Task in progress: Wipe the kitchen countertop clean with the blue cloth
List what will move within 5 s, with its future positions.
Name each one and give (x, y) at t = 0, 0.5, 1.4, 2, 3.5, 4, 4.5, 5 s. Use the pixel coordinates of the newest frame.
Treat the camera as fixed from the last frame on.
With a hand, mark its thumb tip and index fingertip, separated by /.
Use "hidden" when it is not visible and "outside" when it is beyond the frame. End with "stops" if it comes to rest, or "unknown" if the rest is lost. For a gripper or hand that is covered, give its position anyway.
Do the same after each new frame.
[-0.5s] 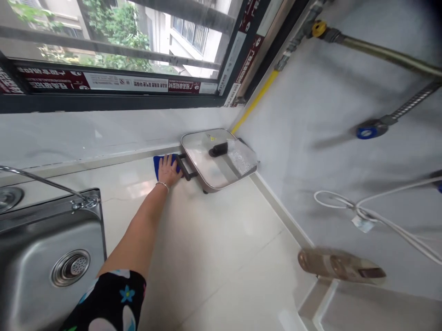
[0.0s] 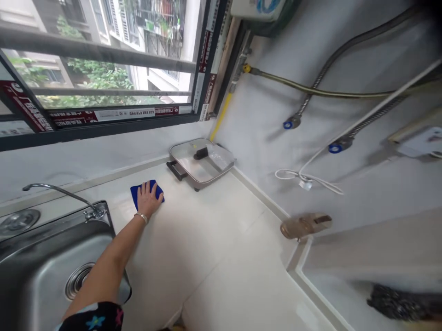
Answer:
blue cloth: (146, 195) (173, 236) (245, 272) (275, 251) (264, 322) outside outside outside
left hand: (162, 194)/(156, 184) (187, 242)/(187, 224) (256, 297)/(266, 278) (288, 266)/(292, 257) outside (240, 273)/(245, 256) (236, 270)/(239, 252) (238, 267)/(241, 250)

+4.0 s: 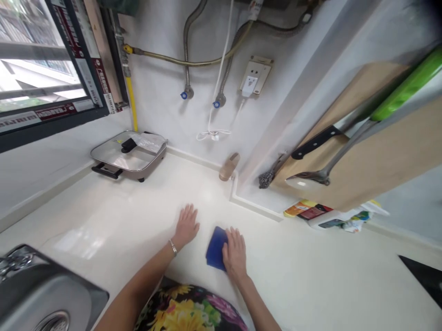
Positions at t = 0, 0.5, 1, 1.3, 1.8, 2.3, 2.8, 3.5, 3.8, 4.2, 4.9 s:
blue cloth: (222, 250) (231, 255) (282, 274) (294, 261) (301, 240) (304, 231) (298, 227) (281, 244) (268, 251) (283, 247) (289, 231)
right hand: (227, 247)/(228, 232) (224, 253)/(224, 236) (276, 270)/(278, 253) (287, 254)/(293, 244) (296, 232)/(303, 226) (300, 221)/(305, 219) (293, 220)/(296, 214) (274, 239)/(276, 228) (262, 247)/(263, 233) (277, 241)/(279, 231) (284, 223)/(284, 214)

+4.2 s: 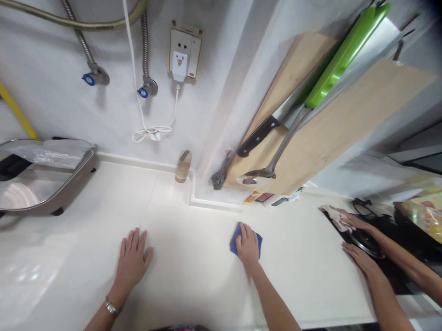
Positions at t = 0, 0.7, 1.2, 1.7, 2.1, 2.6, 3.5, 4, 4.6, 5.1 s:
blue cloth: (246, 241) (249, 221) (246, 232) (223, 231) (192, 226) (173, 213) (177, 202) (194, 249) (256, 293) (296, 302)
right hand: (240, 237)/(241, 225) (244, 215)/(244, 205) (240, 228)/(242, 217) (218, 227)/(221, 215) (186, 223)/(188, 210) (166, 214)/(163, 202) (170, 201)/(169, 191) (185, 250)/(184, 233) (247, 290)/(244, 268) (288, 295)/(289, 278)

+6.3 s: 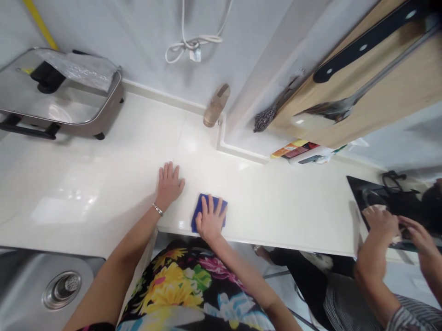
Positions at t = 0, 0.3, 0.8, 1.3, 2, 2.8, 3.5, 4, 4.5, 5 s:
blue cloth: (209, 213) (210, 214) (209, 217) (175, 217) (146, 170) (182, 124) (194, 164) (200, 145) (203, 138) (194, 154)
right hand: (200, 214)/(204, 197) (201, 214)/(203, 198) (205, 226)/(196, 212) (168, 230)/(161, 212) (139, 179)/(133, 164) (175, 125)/(175, 116) (187, 163)/(190, 152) (194, 140)/(202, 134) (196, 134)/(204, 128) (186, 155)/(190, 143)

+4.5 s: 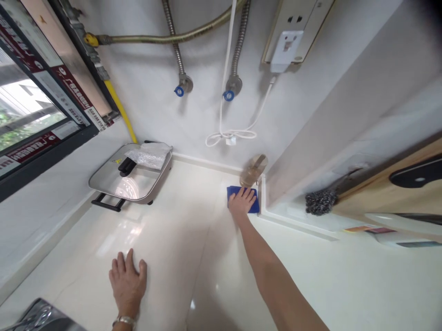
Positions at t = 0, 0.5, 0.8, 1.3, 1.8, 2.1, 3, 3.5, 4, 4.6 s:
blue cloth: (243, 200) (234, 221) (255, 237) (320, 269) (356, 304) (336, 299) (325, 255) (270, 246) (265, 245) (234, 209)
right hand: (235, 196)/(244, 188) (225, 221)/(229, 208) (246, 238)/(247, 222) (308, 266)/(310, 249) (343, 295)/(351, 282) (321, 285)/(335, 275) (313, 245)/(326, 239) (262, 245)/(266, 230) (273, 253)/(263, 236) (236, 215)/(234, 202)

